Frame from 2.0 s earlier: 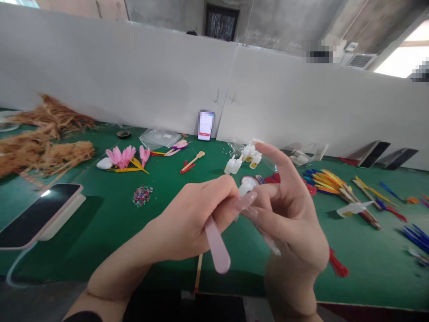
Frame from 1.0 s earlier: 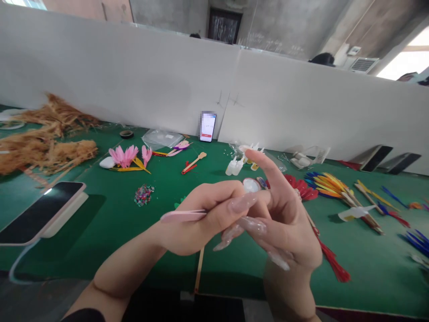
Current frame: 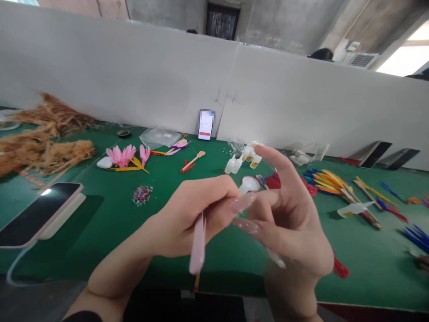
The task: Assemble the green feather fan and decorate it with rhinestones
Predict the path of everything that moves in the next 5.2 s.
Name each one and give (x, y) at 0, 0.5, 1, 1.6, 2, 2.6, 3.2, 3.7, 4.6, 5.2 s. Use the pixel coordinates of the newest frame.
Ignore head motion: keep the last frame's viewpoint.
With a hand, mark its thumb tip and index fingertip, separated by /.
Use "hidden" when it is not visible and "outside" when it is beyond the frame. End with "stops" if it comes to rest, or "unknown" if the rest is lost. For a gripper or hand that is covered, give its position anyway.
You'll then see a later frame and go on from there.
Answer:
pink tweezers: (200, 225) (212, 243) (210, 225) (206, 206) (189, 211) (195, 212) (192, 220) (193, 211) (150, 190) (141, 185)
left hand: (243, 202)/(227, 220) (246, 222)/(239, 224) (249, 205)/(237, 219) (250, 188)/(234, 210) (224, 179)/(228, 205) (230, 176)/(222, 206) (231, 185)/(225, 208) (231, 178)/(213, 211) (185, 142)/(178, 183) (151, 185)/(144, 189)
right hand: (238, 217)/(250, 147) (247, 227)/(246, 149) (235, 225)/(234, 153) (247, 193)/(264, 145) (240, 193)/(258, 145) (233, 197)/(257, 149) (236, 197)/(254, 151) (231, 198)/(249, 152) (239, 194)/(251, 150) (306, 180)/(321, 138)

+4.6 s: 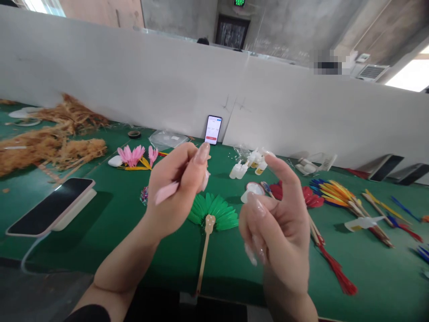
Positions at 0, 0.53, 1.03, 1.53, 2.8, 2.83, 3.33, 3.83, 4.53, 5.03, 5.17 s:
pink tweezers: (173, 188) (150, 184) (143, 178) (207, 166) (262, 178) (262, 178) (269, 158) (250, 172) (226, 165) (182, 170) (160, 183)
left hand: (207, 147)/(196, 183) (159, 185)/(153, 188) (151, 181)/(145, 184) (217, 159)/(217, 173) (270, 185)/(264, 185) (270, 185)/(265, 185) (278, 157)/(280, 160) (257, 153)/(264, 160) (241, 148)/(244, 153) (191, 161)/(192, 167) (172, 176)/(171, 183)
right hand: (252, 197)/(265, 157) (317, 187)/(332, 150) (425, 202)/outside outside unknown

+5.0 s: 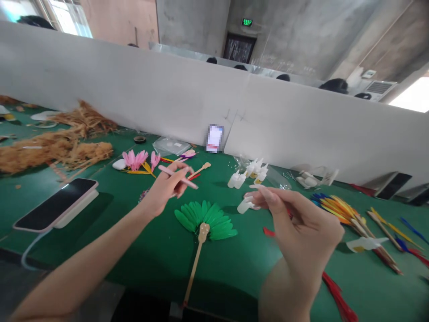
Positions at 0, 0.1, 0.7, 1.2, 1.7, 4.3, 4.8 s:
pink tweezers: (178, 177) (157, 188) (143, 188) (141, 185) (142, 187) hidden hidden
left hand: (187, 170)/(188, 175) (169, 182)/(168, 189) (150, 191)/(147, 187) (149, 191)/(148, 187) (151, 187)/(144, 193) unknown
right hand: (265, 195)/(261, 193) (263, 196)/(258, 195) (226, 203)/(223, 212) (212, 220)/(213, 231) (231, 195)/(224, 213) (248, 179)/(250, 222) (249, 183)/(250, 223)

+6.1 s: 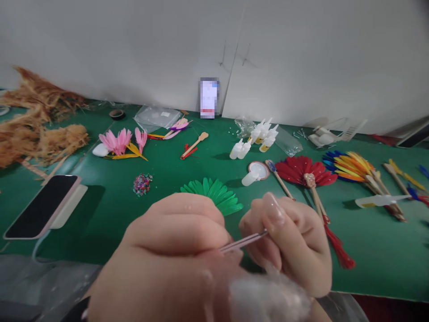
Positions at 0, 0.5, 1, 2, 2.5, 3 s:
pink tweezers: hidden hidden (224, 235) (228, 254) hidden hidden

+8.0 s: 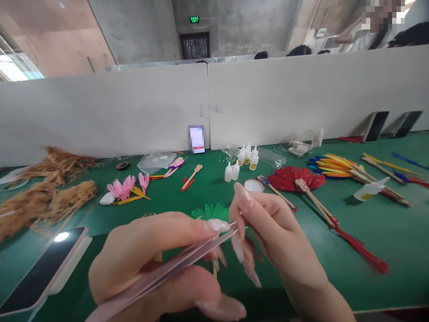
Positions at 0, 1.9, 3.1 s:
right hand: (234, 190)/(239, 241) (235, 206)/(235, 250) (227, 207)/(233, 260)

